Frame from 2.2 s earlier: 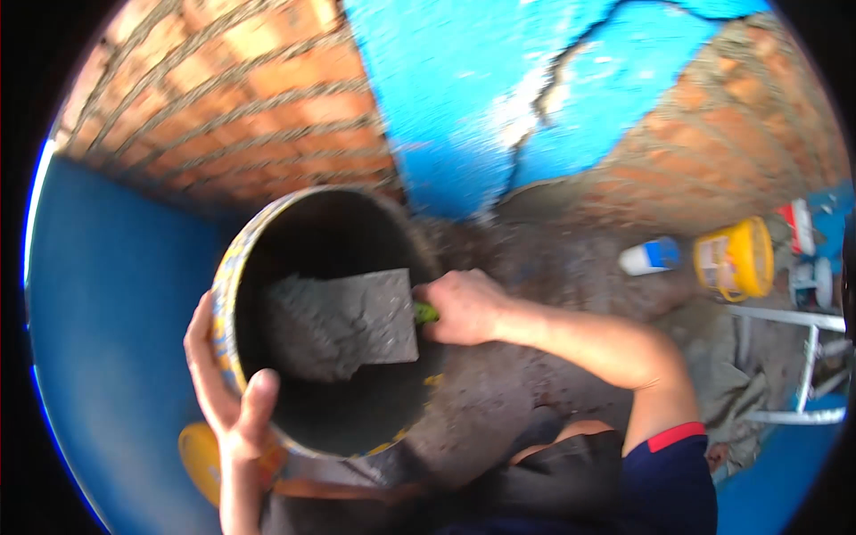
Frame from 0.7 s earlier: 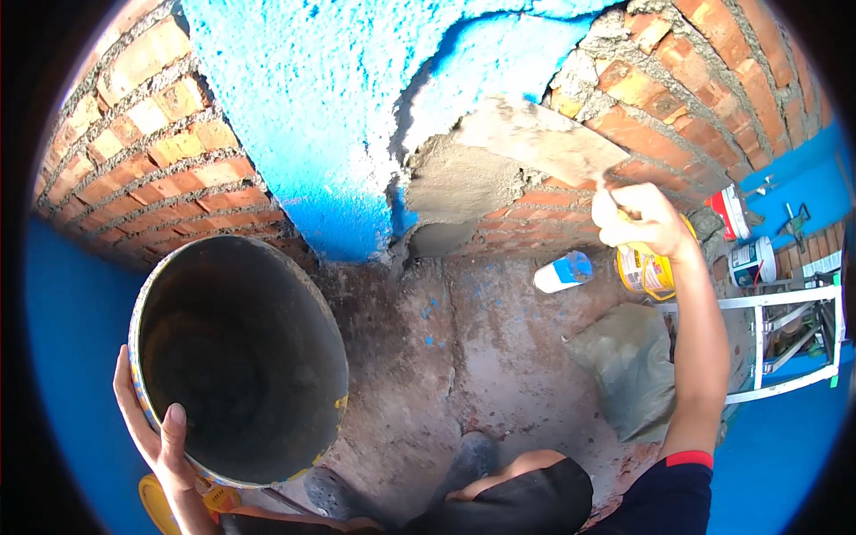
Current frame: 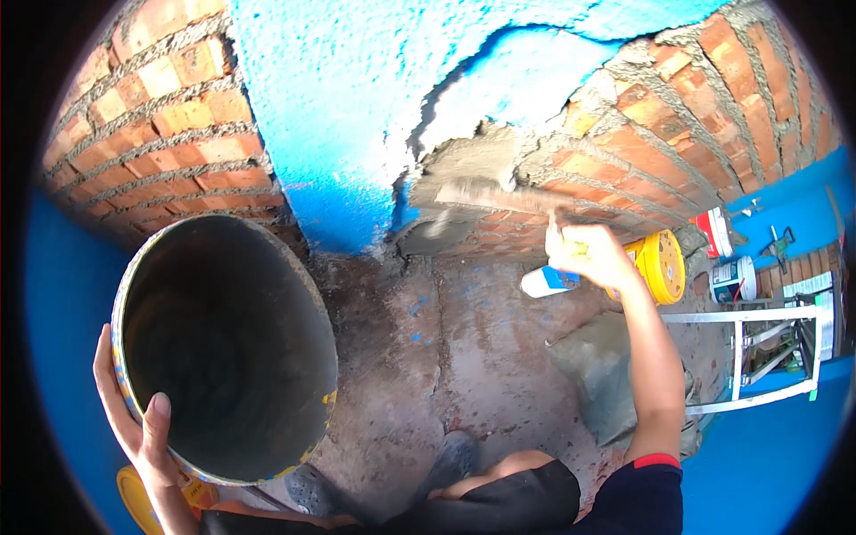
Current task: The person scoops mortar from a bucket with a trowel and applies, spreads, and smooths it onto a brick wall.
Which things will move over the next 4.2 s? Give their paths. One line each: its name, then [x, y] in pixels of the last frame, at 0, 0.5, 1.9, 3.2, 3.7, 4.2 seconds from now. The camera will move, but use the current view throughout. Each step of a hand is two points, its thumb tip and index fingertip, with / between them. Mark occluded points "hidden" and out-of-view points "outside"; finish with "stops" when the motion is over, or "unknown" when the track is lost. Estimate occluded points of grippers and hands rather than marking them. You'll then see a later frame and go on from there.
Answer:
yellow paint-stained mortar bucket: [225, 348] [219, 353] [222, 350] [223, 371] [213, 376] [244, 367]
metal trowel with green handle: [519, 205] [622, 214] [567, 203] [301, 378] [276, 396] [293, 404]
left hand: [154, 402]/[109, 329] [152, 402]/[107, 333] [147, 400]/[105, 330] [229, 427]/[156, 331] [188, 437]/[120, 351] [227, 425]/[150, 332]
right hand: [562, 267]/[567, 254] [629, 289]/[631, 267] [593, 276]/[595, 251] [283, 398]/[288, 395] [339, 423]/[338, 403] [263, 425]/[256, 418]

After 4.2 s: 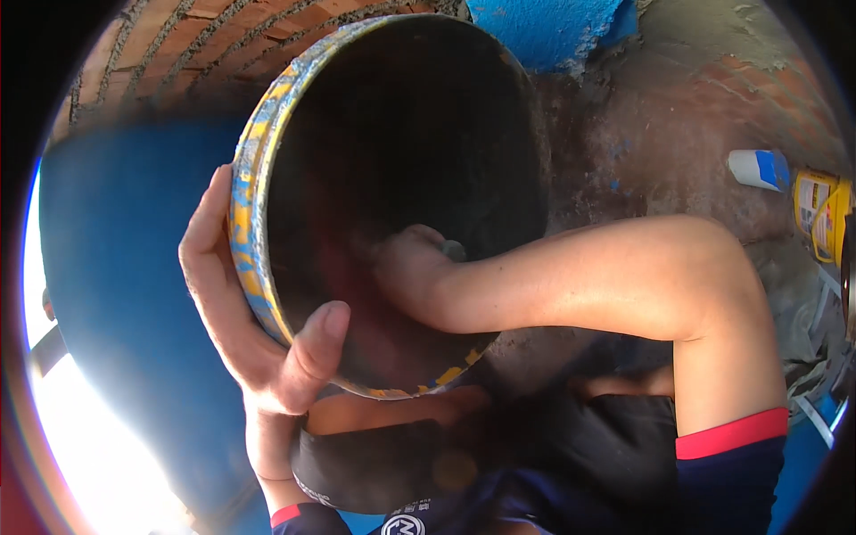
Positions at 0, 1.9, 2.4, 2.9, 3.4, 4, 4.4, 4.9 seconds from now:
yellow paint-stained mortar bucket: [388, 203] [435, 207] [378, 224] [435, 202] [438, 197] [403, 201] [407, 205] [427, 202]
metal trowel with green handle: [452, 250] [411, 313] [470, 191] [526, 245] [506, 211] [533, 161] [701, 117] hidden
left hand: [342, 315]/[224, 180] [397, 316]/[244, 164] [385, 316]/[245, 164] [460, 316]/[403, 172] [459, 320]/[403, 182] [404, 317]/[291, 172] [383, 322]/[245, 171] [400, 305]/[262, 164]
right hand: [409, 277]/[401, 266] [299, 274]/[317, 312] [481, 249]/[497, 237] [534, 278]/[540, 254] [559, 217]/[553, 193] [611, 183]/[605, 149] [710, 172]/[722, 146] unknown

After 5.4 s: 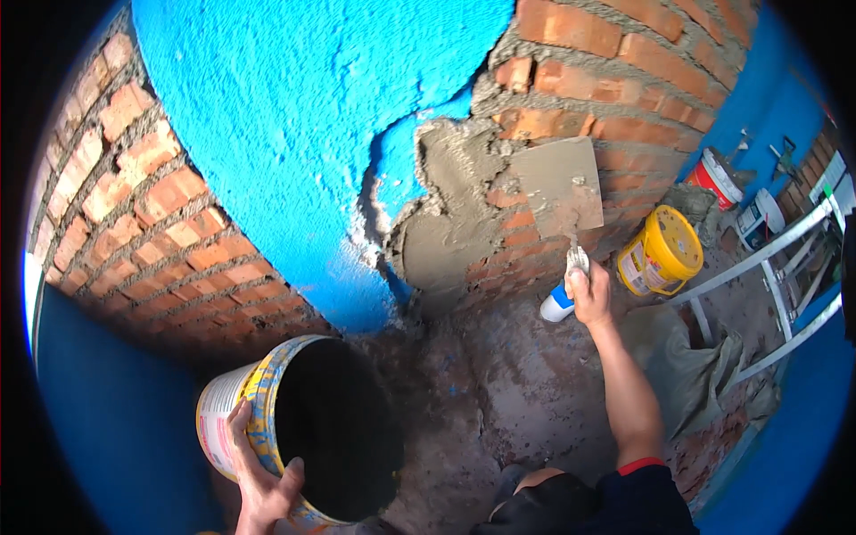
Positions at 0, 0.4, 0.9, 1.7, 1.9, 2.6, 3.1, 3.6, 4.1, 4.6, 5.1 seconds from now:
yellow paint-stained mortar bucket: [302, 428] [298, 416] [324, 413] [301, 416] [305, 411] [307, 406] [299, 412] [289, 412] [284, 414] [273, 418] [275, 418]
metal trowel with green handle: [562, 198] [382, 401] [357, 421] [337, 388] [404, 348] [539, 132] [509, 204] [600, 150] [529, 125] [609, 111] [612, 85]
left hand: [298, 469]/[244, 405] [304, 443]/[243, 386] [348, 459]/[294, 397] [262, 448]/[212, 389] [262, 449]/[209, 389] [264, 438]/[214, 386] [263, 441]/[217, 388] [261, 442]/[207, 387] [274, 445]/[224, 388] [265, 449]/[216, 392] [268, 448]/[220, 391]
right hand: [569, 271]/[568, 268] [438, 446]/[435, 432] [366, 443]/[369, 440] [403, 390]/[397, 372] [459, 366]/[460, 337] [551, 223]/[558, 234] [537, 260]/[556, 254] [634, 203]/[644, 198] [574, 198]/[599, 191] [641, 184]/[652, 198] [655, 160]/[670, 170]

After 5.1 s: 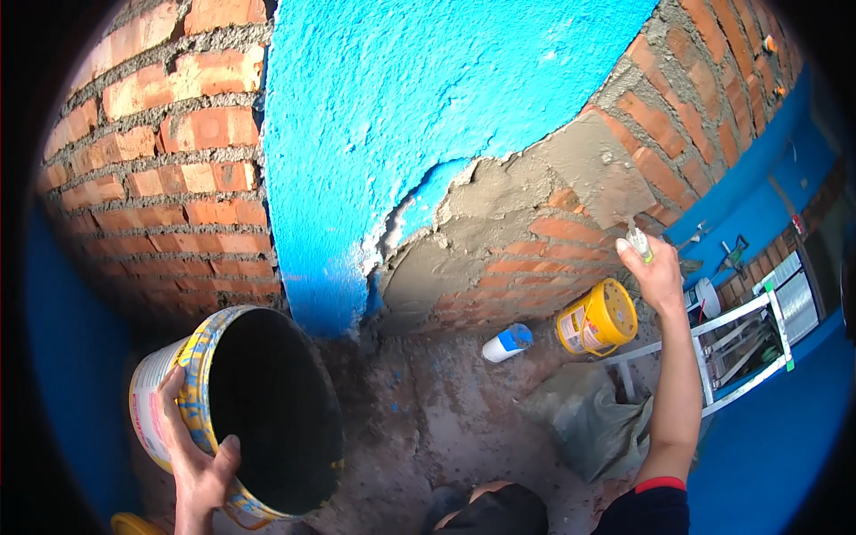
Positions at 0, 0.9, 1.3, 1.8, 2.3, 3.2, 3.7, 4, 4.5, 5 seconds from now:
yellow paint-stained mortar bucket: [241, 412] [268, 414] [265, 426] [247, 416] [237, 404] [247, 409] [240, 411] [249, 405] stops
metal trowel with green handle: [605, 178] [283, 463] [276, 438] [266, 402] [402, 353] [524, 185] [572, 222] [482, 263] [565, 184] [610, 203]
left hand: [234, 445]/[178, 371] [277, 455]/[222, 380] [295, 475]/[260, 400] [257, 457]/[203, 379] [193, 434]/[145, 364] [223, 437]/[168, 364] [209, 439]/[155, 367] [218, 434]/[161, 361] [232, 437]/[176, 358] [219, 436]/[161, 363]
right hand: [622, 244]/[630, 253] [287, 479]/[299, 483] [294, 432]/[294, 432] [316, 411]/[306, 396] [446, 385]/[453, 358] [554, 269]/[556, 265] [552, 288]/[563, 279] [504, 309]/[526, 298] [567, 262]/[580, 253] [582, 274]/[584, 268]

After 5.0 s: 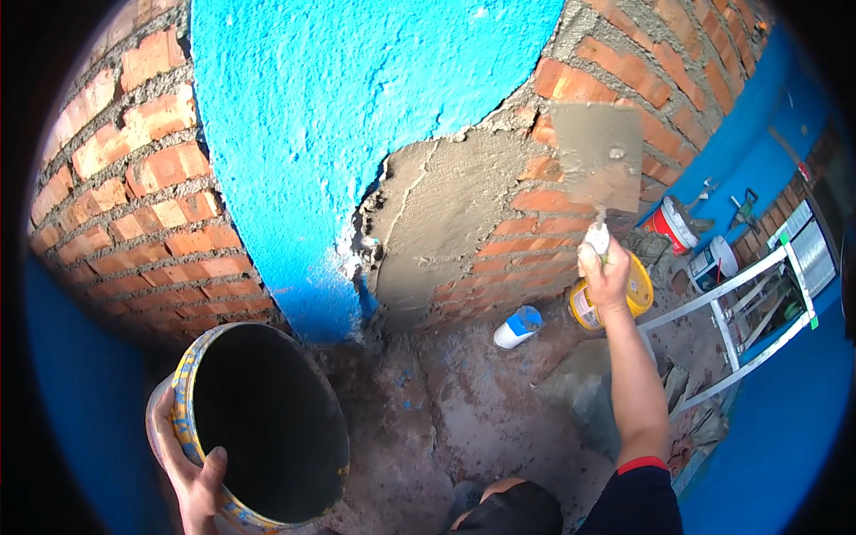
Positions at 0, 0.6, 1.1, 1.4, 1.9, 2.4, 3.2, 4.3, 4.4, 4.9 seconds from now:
metal trowel with green handle: [598, 167] [595, 196] [574, 120] [603, 140] [654, 200] [520, 202] [456, 255] [454, 229] [482, 213] [436, 255]
right hand: [577, 248]/[581, 241] [584, 252]/[579, 263] [589, 194]/[610, 191] [596, 207]/[623, 212] [589, 265]/[599, 260] [513, 260]/[504, 277] [474, 297]/[483, 291] [493, 275]/[512, 268] [506, 272]/[523, 263] [470, 293]/[492, 285]

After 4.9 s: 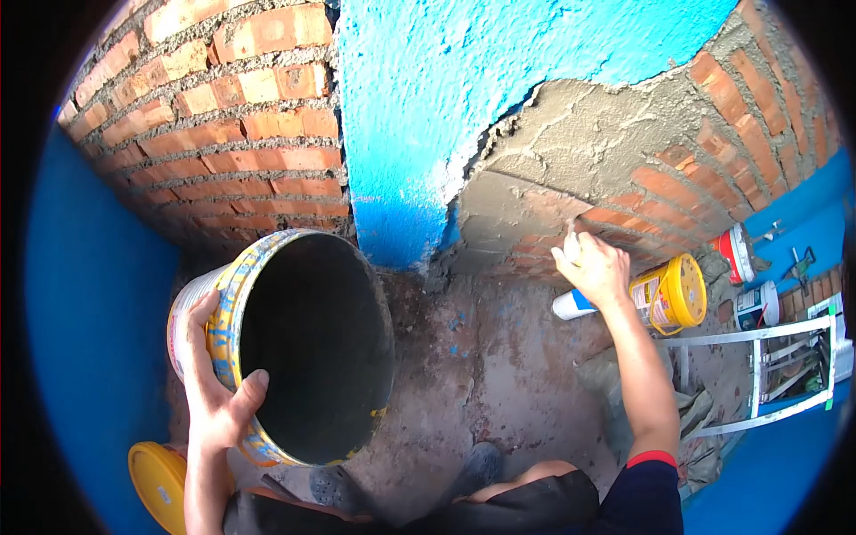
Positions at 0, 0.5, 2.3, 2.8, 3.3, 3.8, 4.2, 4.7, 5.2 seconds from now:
yellow paint-stained mortar bucket: [288, 348] [292, 342] [321, 345] [318, 340] stops
metal trowel with green handle: [535, 205] [587, 151] [582, 191] [496, 277] [518, 270] [481, 291] [474, 295] [488, 291] [487, 267]
left hand: [262, 384]/[216, 293] [265, 388]/[213, 293] [278, 373]/[225, 283] [279, 369]/[229, 287] [283, 360]/[225, 281] [271, 364]/[216, 286] stops
right hand: [560, 252]/[583, 251] [593, 226]/[606, 221] [587, 249]/[604, 251] [514, 307]/[526, 297] [519, 309]/[534, 304] [497, 320]/[508, 305] [489, 323]/[503, 313] [504, 320]/[516, 307] [504, 300]/[517, 290]

